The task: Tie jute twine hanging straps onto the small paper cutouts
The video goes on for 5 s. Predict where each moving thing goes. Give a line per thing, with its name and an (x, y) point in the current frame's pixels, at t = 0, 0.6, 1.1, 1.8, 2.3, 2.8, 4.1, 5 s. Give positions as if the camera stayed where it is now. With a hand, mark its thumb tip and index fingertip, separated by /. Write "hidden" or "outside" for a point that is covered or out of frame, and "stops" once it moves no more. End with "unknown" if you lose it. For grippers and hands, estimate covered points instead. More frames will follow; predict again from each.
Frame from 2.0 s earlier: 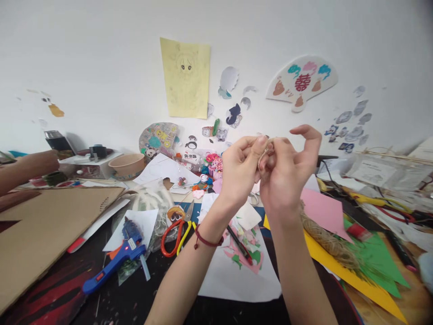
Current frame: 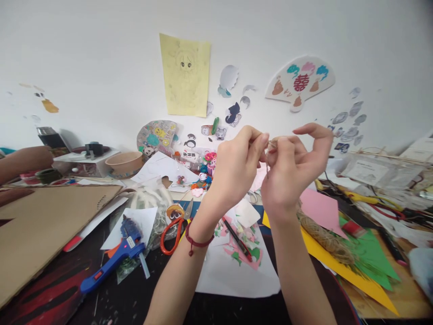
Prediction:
short piece of jute twine: (271, 147) (271, 146) (273, 147) (274, 148) (270, 146) (260, 148) (277, 146) (270, 148)
left hand: (273, 134)/(263, 152) (274, 131)/(271, 146) (274, 146)/(268, 143) (270, 145)/(269, 144) (265, 147)/(266, 149) (257, 148)/(254, 148) (269, 134)/(270, 140) (270, 134)/(269, 138)
right hand: (275, 139)/(296, 136) (277, 130)/(295, 138) (282, 134)/(299, 136) (279, 133)/(293, 141) (286, 140)/(292, 141) (274, 146)/(272, 145) (290, 137)/(298, 139) (271, 137)/(290, 124)

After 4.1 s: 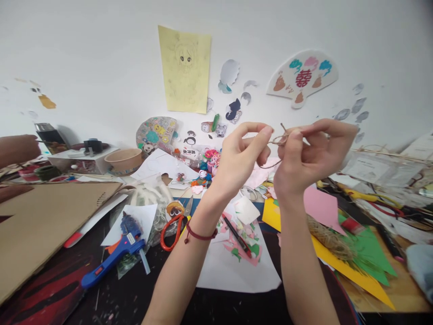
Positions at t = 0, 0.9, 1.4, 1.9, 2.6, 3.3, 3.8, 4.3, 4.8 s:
short piece of jute twine: (279, 142) (272, 143) (265, 142) (270, 142) (265, 144) (259, 142) (262, 144) (266, 144) (270, 141)
left hand: (271, 129)/(272, 135) (272, 129)/(271, 134) (267, 131)/(264, 135) (270, 141)/(271, 142) (274, 150)/(261, 150) (256, 144)/(254, 148) (266, 146)/(260, 148) (270, 133)/(258, 147) (274, 132)/(262, 148)
right hand: (293, 132)/(302, 134) (273, 132)/(293, 119) (272, 133)/(283, 120) (270, 134)/(284, 120) (273, 137)/(283, 124) (268, 138)/(275, 128) (267, 139)/(280, 128) (276, 137)/(295, 125) (278, 132)/(303, 128)

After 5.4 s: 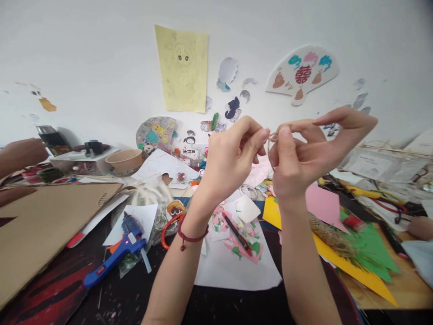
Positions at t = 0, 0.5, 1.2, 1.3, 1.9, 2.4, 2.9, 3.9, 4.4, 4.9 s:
short piece of jute twine: (272, 138) (278, 138) (271, 138) (268, 139) (256, 138) (252, 135) (253, 131) (260, 132) (264, 130) (265, 130)
left hand: (276, 131)/(264, 147) (280, 133)/(268, 147) (264, 125)/(263, 127) (268, 124)/(262, 133) (269, 136)/(258, 146) (260, 141)/(255, 131) (246, 128)/(245, 132) (259, 128)/(256, 135) (262, 123)/(264, 124) (260, 123)/(262, 122)

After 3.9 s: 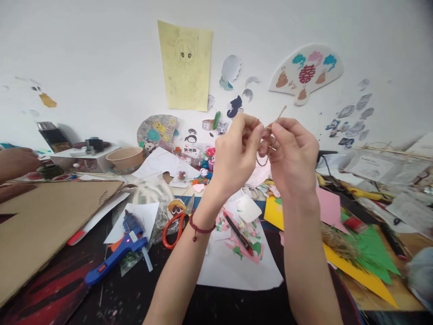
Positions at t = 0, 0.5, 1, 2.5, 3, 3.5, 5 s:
short piece of jute twine: (267, 132) (272, 129) (272, 129) (273, 127) (272, 125) (262, 135) (262, 137)
left hand: (266, 127)/(263, 135) (271, 122)/(271, 123) (269, 122)/(270, 121) (265, 123)/(264, 126) (264, 122)/(264, 126) (260, 130)/(255, 136) (258, 134)/(256, 137)
right hand: (271, 125)/(273, 126) (278, 121)/(277, 128) (278, 119)/(278, 129) (291, 110)/(282, 140) (287, 113)/(282, 132) (270, 125)/(271, 133) (261, 129)/(264, 130)

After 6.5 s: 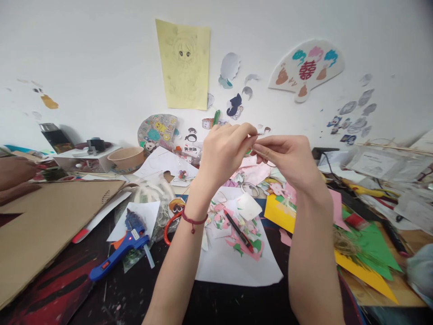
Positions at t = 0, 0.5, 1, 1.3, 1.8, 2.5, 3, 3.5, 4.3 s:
short piece of jute twine: (257, 141) (258, 144) (259, 133) (255, 138) (252, 146) (248, 144) (251, 146) (248, 156) (248, 151)
left hand: (256, 135)/(254, 141) (253, 133)/(256, 137) (255, 131)/(249, 134) (252, 133)/(249, 136) (251, 137)/(248, 142) (250, 131)/(253, 136) (251, 138)/(249, 144) (251, 154)/(245, 154) (248, 145)/(243, 148)
right hand: (252, 147)/(250, 146) (264, 133)/(253, 155) (254, 132)/(254, 132) (251, 135)/(252, 136) (248, 146)/(247, 144) (248, 145)/(249, 144) (250, 148)/(249, 147) (248, 157)/(248, 162) (246, 151)/(242, 146)

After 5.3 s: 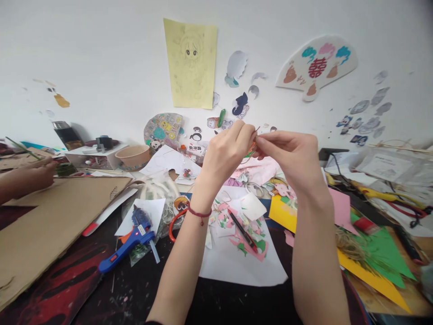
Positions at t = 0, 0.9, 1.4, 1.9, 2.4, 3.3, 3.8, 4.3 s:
short piece of jute twine: (256, 139) (256, 145) (254, 135) (261, 130) (255, 133) (271, 127) (278, 122) (273, 139)
left hand: (253, 133)/(251, 139) (255, 139)/(252, 143) (250, 123)/(250, 130) (254, 121)/(255, 127) (247, 122)/(248, 129) (265, 120)/(266, 118) (281, 124)/(277, 127) (267, 118)/(270, 119)
right hand: (255, 141)/(255, 141) (256, 143)/(256, 142) (260, 135)/(258, 141) (273, 130)/(265, 137) (260, 140)/(255, 146) (284, 123)/(282, 129) (283, 121)/(273, 122) (277, 125)/(273, 120)

